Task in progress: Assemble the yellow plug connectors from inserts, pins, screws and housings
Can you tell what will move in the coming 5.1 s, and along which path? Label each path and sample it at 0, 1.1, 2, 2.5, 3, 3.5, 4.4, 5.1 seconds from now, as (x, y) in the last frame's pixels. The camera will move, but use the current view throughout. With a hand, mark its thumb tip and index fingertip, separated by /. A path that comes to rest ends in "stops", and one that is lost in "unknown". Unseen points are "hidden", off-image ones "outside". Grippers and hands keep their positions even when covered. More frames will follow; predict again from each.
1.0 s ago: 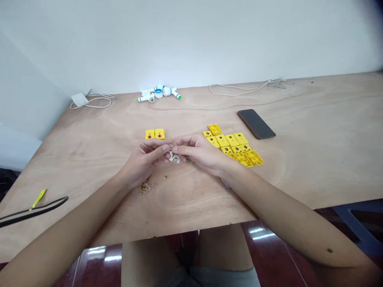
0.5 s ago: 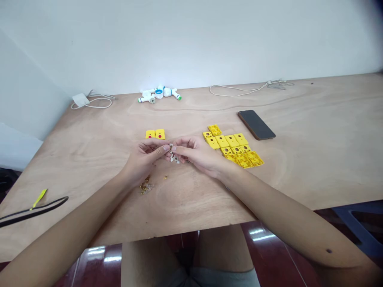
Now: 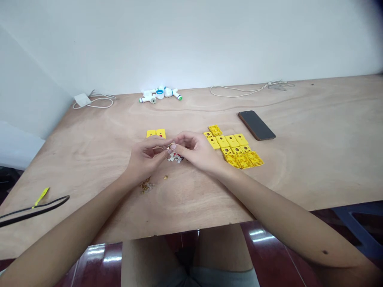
small brass contact: (166, 177) (164, 140) (168, 144) (169, 146) stops
left hand: (174, 150)/(175, 142) (167, 143)/(165, 137) (172, 147)/(170, 144) (174, 149)/(170, 146) (175, 150)/(172, 147) stops
right hand: (167, 147)/(170, 146) (171, 155)/(169, 157) (173, 147)/(170, 146) (173, 148)/(170, 148) (173, 149)/(171, 146) (174, 149)/(172, 148) (173, 150)/(172, 149) (176, 150)/(172, 148)

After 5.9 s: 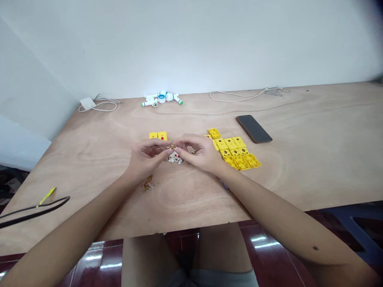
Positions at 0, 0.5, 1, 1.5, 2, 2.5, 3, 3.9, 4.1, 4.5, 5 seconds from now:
small brass contact: (173, 147) (173, 145) (172, 146) (171, 143) (172, 144) (172, 145) (172, 146) (172, 147) (171, 147) (172, 149) (174, 157)
left hand: (176, 151)/(173, 145) (173, 148)/(171, 145) (176, 151)/(171, 147) (174, 148)/(168, 146) (176, 150)/(168, 147) (176, 151)/(168, 148) (177, 151)/(169, 149) (178, 152)/(170, 150) (176, 151)/(170, 148) (176, 153)/(173, 150) (177, 163)/(174, 160)
right hand: (175, 150)/(174, 150) (174, 150)/(171, 146) (175, 148)/(173, 148) (175, 146)/(175, 144) (174, 148)/(175, 146) (174, 148)/(175, 146) (171, 151)/(174, 146) (171, 151)/(174, 145) (171, 152)/(169, 146) (173, 155)/(174, 151) (177, 163)/(178, 160)

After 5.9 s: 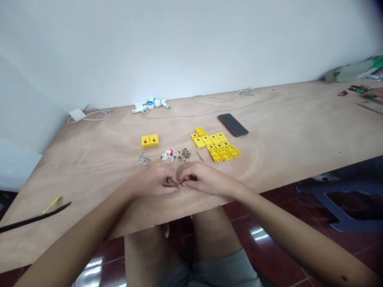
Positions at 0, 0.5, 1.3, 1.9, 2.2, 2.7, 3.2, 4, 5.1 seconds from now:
small red and blue screwdriver: (203, 161) (203, 161) (203, 161) (207, 166) (207, 168) (204, 168) stops
left hand: (179, 188)/(174, 190) (180, 191)/(172, 186) (173, 184)/(171, 187) (173, 186)/(167, 187) (176, 186)/(164, 184) (150, 157)/(137, 159) (156, 154)/(144, 160) (164, 159)/(164, 161) (168, 163)/(171, 166)
right hand: (184, 182)/(181, 188) (187, 185)/(182, 180) (181, 184)/(179, 188) (205, 169)/(200, 168) (206, 171)/(201, 169) (201, 168)/(195, 164) (176, 136)/(172, 141) (179, 156)/(181, 160) (177, 160)/(179, 163)

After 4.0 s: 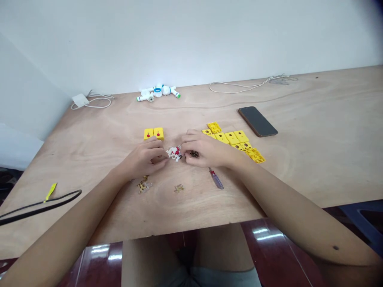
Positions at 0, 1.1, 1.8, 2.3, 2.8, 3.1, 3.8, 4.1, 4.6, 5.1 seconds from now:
white plastic insert: hidden (178, 157) (172, 149) (172, 148) (174, 148) (174, 148) (170, 144) (171, 146) (171, 147) (170, 145)
left hand: (167, 158)/(167, 160) (172, 163)/(175, 167) (175, 154)/(175, 154) (174, 148)/(173, 147) (174, 151)/(174, 150) (173, 149)/(173, 147) (173, 144)/(171, 142) (174, 146)/(173, 143) (176, 148)/(173, 146) (176, 146)/(157, 151)
right hand: (186, 155)/(187, 160) (182, 160)/(184, 164) (177, 153)/(170, 148) (177, 150)/(170, 142) (176, 152)/(169, 145) (177, 150)/(169, 146) (174, 148)/(172, 145) (174, 148)/(172, 148) (173, 149)/(172, 150) (172, 149)/(165, 148)

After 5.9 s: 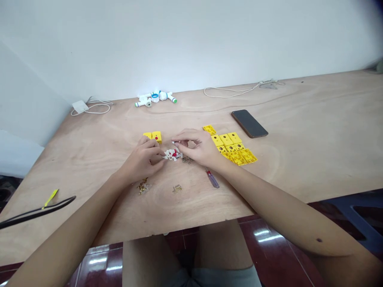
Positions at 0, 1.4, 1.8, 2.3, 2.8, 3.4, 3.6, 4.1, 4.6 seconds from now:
white plastic insert: (174, 143) (179, 136) (179, 135) (174, 140) (172, 142) (171, 143) (171, 143) (172, 144) (175, 139)
left hand: (165, 159)/(165, 160) (175, 149)/(173, 153) (175, 147)/(174, 150) (173, 145)/(166, 142) (173, 143)/(168, 140) (173, 144)/(168, 141) (173, 145)/(167, 142) (173, 143)/(166, 143) (163, 158)/(163, 158)
right hand: (175, 144)/(170, 143) (180, 136)/(175, 138) (180, 134)/(174, 136) (175, 140)/(170, 140) (173, 143)/(166, 142) (172, 144)/(165, 144) (172, 145)/(164, 145) (172, 144)/(166, 144) (174, 140)/(169, 139)

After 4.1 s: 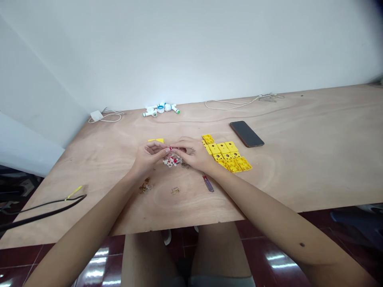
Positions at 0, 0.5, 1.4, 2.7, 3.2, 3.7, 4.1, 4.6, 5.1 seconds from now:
white plastic insert: (172, 149) (175, 145) (170, 156) (170, 154) (170, 154) (170, 152) (170, 150) (172, 148) (179, 140)
small red button: (171, 148) (173, 145) (168, 155) (169, 155) (169, 155) (169, 153) (170, 153) (171, 151) (175, 142)
white plastic insert: hidden hidden (163, 153) (167, 153) (167, 153) (168, 152) (168, 150) (170, 147) (177, 139)
left hand: (173, 149)/(167, 149) (164, 162)/(164, 162) (164, 157)/(162, 154) (168, 155)/(157, 157) (169, 155)/(158, 158) (170, 154)/(159, 159) (171, 154)/(161, 157) (172, 153)/(162, 152) (174, 162)/(168, 159)
right hand: (172, 150)/(167, 149) (174, 146)/(170, 145) (169, 156)/(165, 157) (170, 155)/(169, 156) (171, 154)/(170, 156) (171, 153)/(172, 154) (171, 155)/(165, 149) (171, 152)/(168, 145) (175, 144)/(175, 137)

